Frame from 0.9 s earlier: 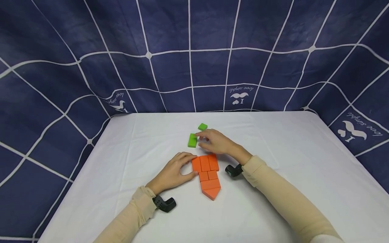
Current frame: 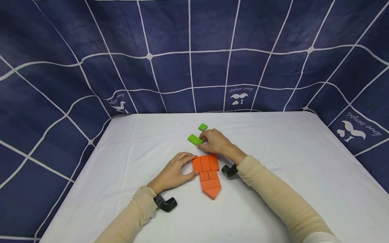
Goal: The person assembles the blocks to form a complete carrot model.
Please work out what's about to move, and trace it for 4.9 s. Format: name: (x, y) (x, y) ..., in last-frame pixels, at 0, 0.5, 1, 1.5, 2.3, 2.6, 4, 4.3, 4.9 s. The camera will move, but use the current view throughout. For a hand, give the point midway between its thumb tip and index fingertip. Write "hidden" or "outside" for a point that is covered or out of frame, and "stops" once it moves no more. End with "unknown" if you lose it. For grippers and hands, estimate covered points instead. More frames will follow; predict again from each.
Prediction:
green rectangular block: (195, 140) (198, 142) (202, 148) (203, 151) stops
small green square block: hidden hidden (211, 135) (211, 135) (211, 135) (211, 135) (211, 136) (211, 141) (211, 144)
right hand: (196, 143) (201, 144) (206, 150) (207, 151) (206, 152) (206, 152) (211, 137) (211, 141) (211, 147)

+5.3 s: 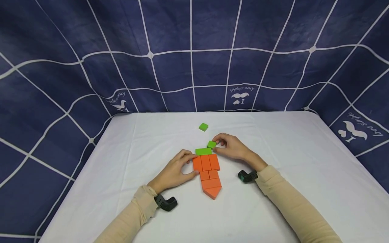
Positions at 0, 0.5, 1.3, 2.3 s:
right hand: (211, 147) (210, 136) (202, 127) unknown

